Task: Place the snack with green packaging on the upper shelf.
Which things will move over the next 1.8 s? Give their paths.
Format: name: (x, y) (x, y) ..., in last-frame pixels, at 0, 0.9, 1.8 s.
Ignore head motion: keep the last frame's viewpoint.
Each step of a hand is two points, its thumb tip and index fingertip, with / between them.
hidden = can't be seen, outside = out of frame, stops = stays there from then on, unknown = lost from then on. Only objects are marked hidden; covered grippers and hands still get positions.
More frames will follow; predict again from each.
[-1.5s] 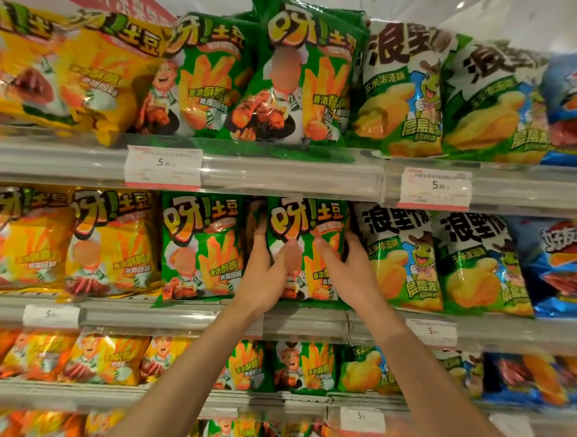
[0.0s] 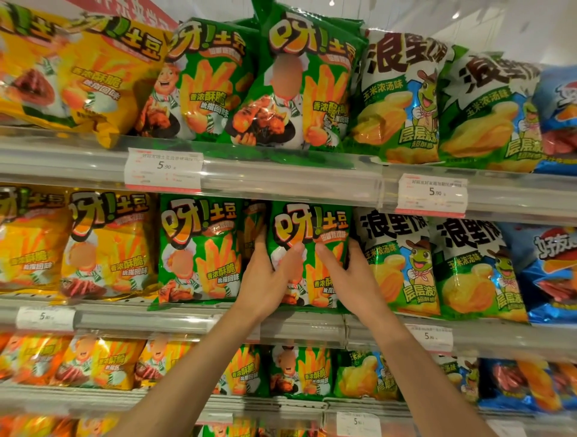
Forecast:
left hand: (301, 244)/(268, 225) (238, 252)/(220, 217) (289, 269)/(281, 234)
right hand: (320, 246)/(327, 239) (307, 250)/(359, 220) (325, 260)/(356, 220)

